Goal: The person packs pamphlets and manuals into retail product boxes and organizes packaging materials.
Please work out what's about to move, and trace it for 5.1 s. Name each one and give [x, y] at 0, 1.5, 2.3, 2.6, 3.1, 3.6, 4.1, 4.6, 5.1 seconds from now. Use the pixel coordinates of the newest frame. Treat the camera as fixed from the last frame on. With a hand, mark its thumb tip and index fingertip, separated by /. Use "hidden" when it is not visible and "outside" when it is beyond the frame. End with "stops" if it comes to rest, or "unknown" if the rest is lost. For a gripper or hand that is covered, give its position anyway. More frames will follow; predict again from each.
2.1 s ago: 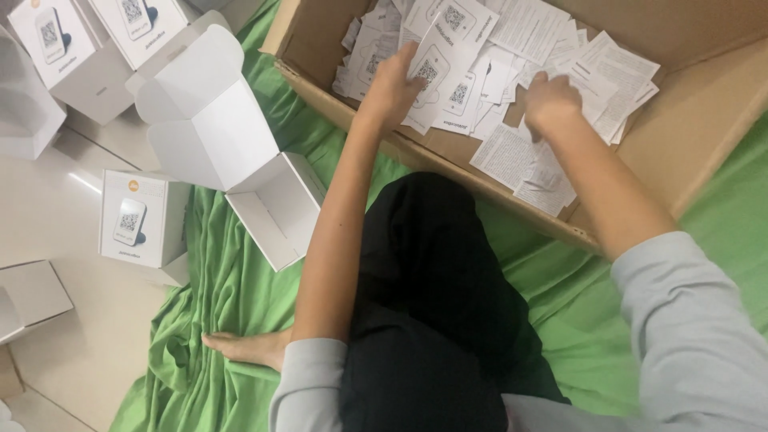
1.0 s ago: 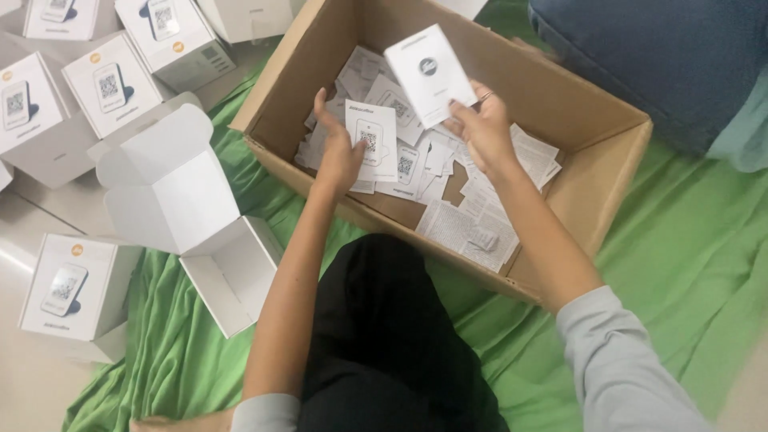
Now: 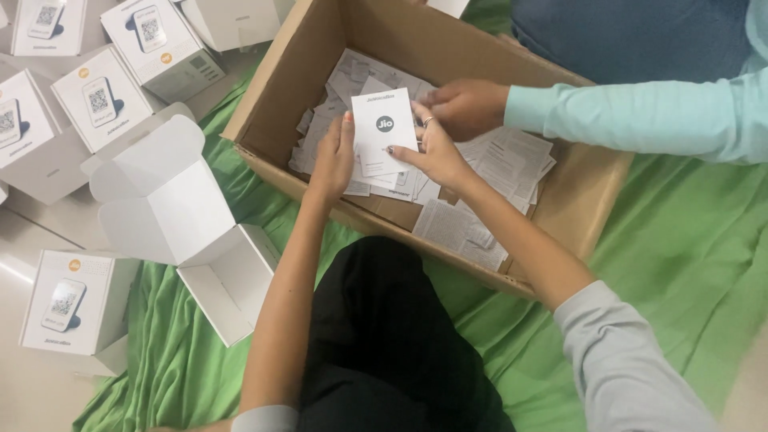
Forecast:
white Jio logo manual: [385, 132] [345, 111] [348, 121] stops
left hand: [353, 119]/[358, 127] [326, 131]/[316, 108] [325, 130]/[319, 111] [326, 128]/[321, 109] stops
right hand: [392, 152]/[407, 103] [405, 186]/[403, 178] [476, 186]/[487, 147] [457, 183]/[470, 140] [420, 163]/[423, 124] [402, 175]/[392, 155] [390, 180]/[383, 156] [440, 147]/[440, 120] [414, 187]/[405, 157]

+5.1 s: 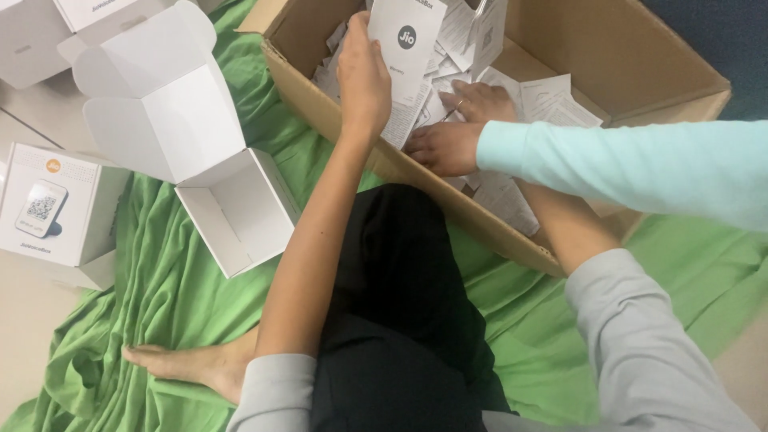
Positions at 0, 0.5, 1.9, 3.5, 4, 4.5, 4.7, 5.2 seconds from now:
white Jio logo manual: [404, 42] [408, 46] [244, 199] hidden hidden hidden hidden hidden
left hand: [375, 42]/[371, 15] [377, 45]/[374, 17] [208, 208]/[188, 196] unknown
right hand: [449, 134]/[447, 98] [459, 112]/[460, 102] [215, 200]/[208, 190] outside outside outside outside outside

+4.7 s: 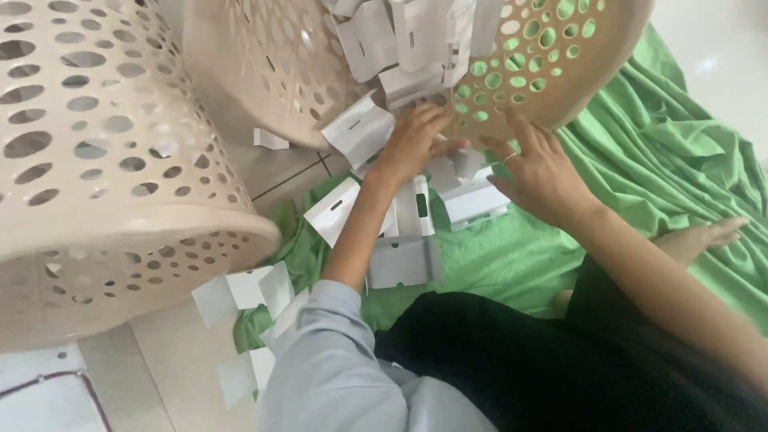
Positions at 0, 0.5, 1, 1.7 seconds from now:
white folded cardboard insert: [456, 166] [434, 168] [428, 156] [673, 178]
left hand: [463, 141]/[452, 107] [435, 170]/[434, 137] [438, 160]/[445, 164] [650, 122]/[651, 124]
right hand: [493, 177]/[484, 138] [498, 196]/[495, 161] [497, 199]/[492, 167] [767, 185]/outside

